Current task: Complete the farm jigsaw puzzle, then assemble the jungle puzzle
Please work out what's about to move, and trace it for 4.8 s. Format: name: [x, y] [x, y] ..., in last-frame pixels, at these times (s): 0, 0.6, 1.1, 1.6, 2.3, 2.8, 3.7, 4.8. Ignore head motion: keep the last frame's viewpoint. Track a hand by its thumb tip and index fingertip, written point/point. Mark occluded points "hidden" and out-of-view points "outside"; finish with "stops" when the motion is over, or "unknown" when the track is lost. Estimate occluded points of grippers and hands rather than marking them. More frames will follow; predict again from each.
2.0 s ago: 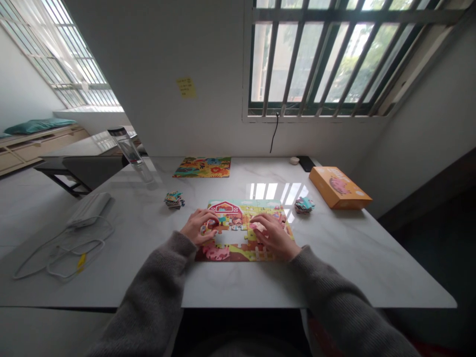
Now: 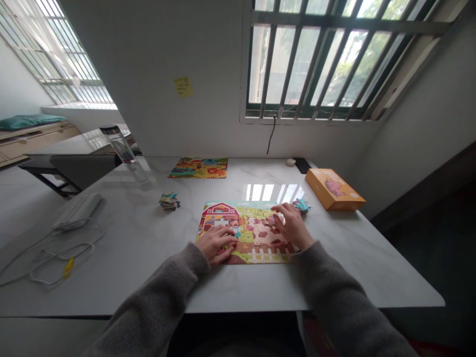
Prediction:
red barn puzzle piece: hidden [276, 218] [240, 237] [237, 234] [236, 237] [218, 219] stops
left hand: [232, 248]/[238, 243] [229, 242]/[234, 240] [234, 245]/[236, 232] [233, 234]/[232, 237] [233, 247]/[232, 240] [222, 230]/[223, 217] [220, 229]/[222, 220] [215, 225]/[217, 221]
right hand: [275, 215]/[271, 212] [276, 223]/[273, 214] [245, 245]/[242, 232] [244, 237]/[243, 240] [244, 238]/[240, 244] [245, 234]/[237, 226] [225, 228]/[221, 221] [225, 230]/[221, 227]

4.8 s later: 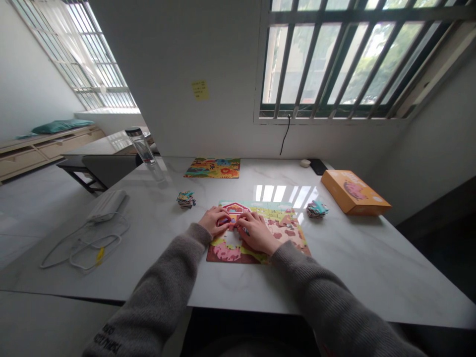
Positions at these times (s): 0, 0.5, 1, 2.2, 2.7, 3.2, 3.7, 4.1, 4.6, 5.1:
brown and green puzzle piece: hidden hidden [291, 220] [261, 230] [254, 231] [256, 223] [261, 224] [259, 226] [259, 227] [255, 222]
left hand: [229, 224]/[231, 221] [232, 227]/[235, 224] [232, 225]/[235, 223] [246, 225]/[248, 218] [253, 225]/[253, 223] [253, 232]/[257, 214] [255, 238]/[256, 225] [255, 237]/[257, 227] [250, 238]/[259, 229] [246, 230]/[251, 222]
right hand: [239, 229]/[235, 226] [243, 232]/[236, 225] [290, 221]/[285, 215] [265, 228]/[268, 226] [254, 237]/[257, 240] [261, 226]/[263, 237] [267, 219]/[268, 229] [263, 224]/[267, 233] [263, 224]/[266, 234] [264, 232]/[261, 214]

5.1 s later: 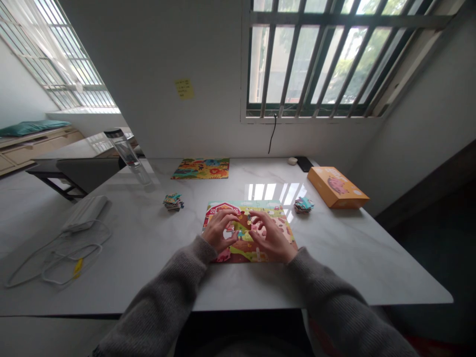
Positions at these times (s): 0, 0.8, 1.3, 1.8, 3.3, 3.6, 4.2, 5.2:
brown and green puzzle piece: [244, 221] [245, 221] [245, 222] [240, 228] [223, 239] stops
left hand: [235, 230]/[239, 222] [234, 231]/[239, 222] [235, 233]/[238, 224] [209, 226]/[214, 226] [221, 243]/[222, 236] [211, 235]/[213, 228] [207, 264]/[208, 236] [207, 260]/[212, 237]
right hand: [252, 231]/[249, 213] [252, 231]/[252, 209] [252, 232]/[251, 211] [249, 235]/[245, 229] [232, 250]/[226, 246] [257, 257]/[248, 249] [284, 258]/[278, 242] [296, 211]/[295, 210]

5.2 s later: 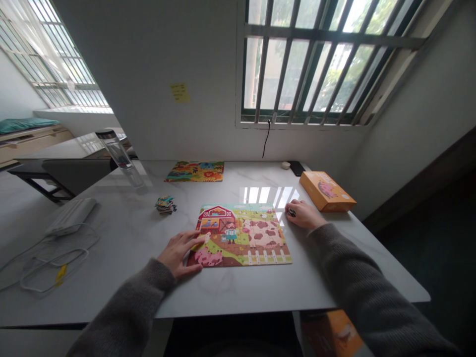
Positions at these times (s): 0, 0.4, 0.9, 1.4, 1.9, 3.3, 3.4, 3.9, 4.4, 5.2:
farm jigsaw puzzle: [239, 234] [239, 234] [238, 230] [250, 211] [253, 198] [249, 172] stops
stack of puzzle pieces: [293, 210] [304, 225] [310, 226] stops
red barn puzzle piece: [216, 223] [216, 223] [216, 221] [230, 203] [236, 193] hidden hidden hidden hidden hidden
brown and green puzzle piece: [215, 240] [215, 240] [215, 236] [229, 216] [235, 202] hidden hidden hidden hidden hidden
left hand: [199, 264]/[205, 240] [200, 263]/[205, 240] [203, 258]/[209, 236] [220, 230]/[224, 213] [230, 214]/[231, 207] [241, 195]/[240, 187] [240, 192]/[239, 186] [239, 190]/[237, 183] [239, 208]/[237, 197] [168, 197]/[167, 192]
right hand: [288, 215]/[287, 213] [298, 227]/[296, 225] [263, 260]/[254, 248] [269, 232]/[261, 227] [271, 215]/[265, 212] [248, 193]/[255, 186] [248, 191]/[255, 184] [248, 187]/[254, 180] [246, 202]/[249, 193] [245, 227]/[244, 215]

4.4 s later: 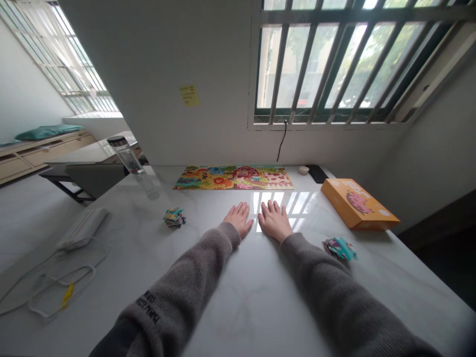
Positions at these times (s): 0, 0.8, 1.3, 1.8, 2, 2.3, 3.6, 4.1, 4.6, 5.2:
stack of puzzle pieces: [175, 217] [174, 218] [206, 226] [238, 234] [246, 237] [246, 236] [239, 238] stops
left hand: [252, 221]/[250, 207] [177, 209]/[175, 203] unknown
right hand: [260, 214]/[262, 203] [259, 245]/[258, 229] unknown

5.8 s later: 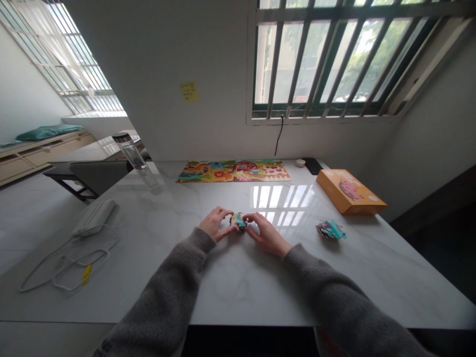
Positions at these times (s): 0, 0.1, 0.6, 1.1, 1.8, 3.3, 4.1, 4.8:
stack of puzzle pieces: [238, 222] [238, 222] [238, 224] [238, 225] [239, 222] [229, 215] stops
teal and yellow puzzle piece: [238, 218] [238, 218] [239, 218] [250, 221] [261, 229] [251, 246] stops
white and teal puzzle piece: hidden hidden hidden [239, 219] [240, 217] [230, 211] [257, 227] [266, 225]
left hand: [235, 226]/[234, 214] [235, 226]/[234, 213] [235, 225]/[234, 213] [248, 233]/[244, 212] [241, 233]/[236, 205] [226, 220]/[223, 210] [244, 230]/[241, 218] [225, 220]/[226, 214]
right hand: [247, 228]/[243, 220] [247, 228]/[243, 220] [249, 226]/[245, 216] [254, 219]/[250, 213] [263, 227]/[261, 218] [248, 251]/[242, 241] [260, 218]/[265, 227] [269, 219]/[270, 214]

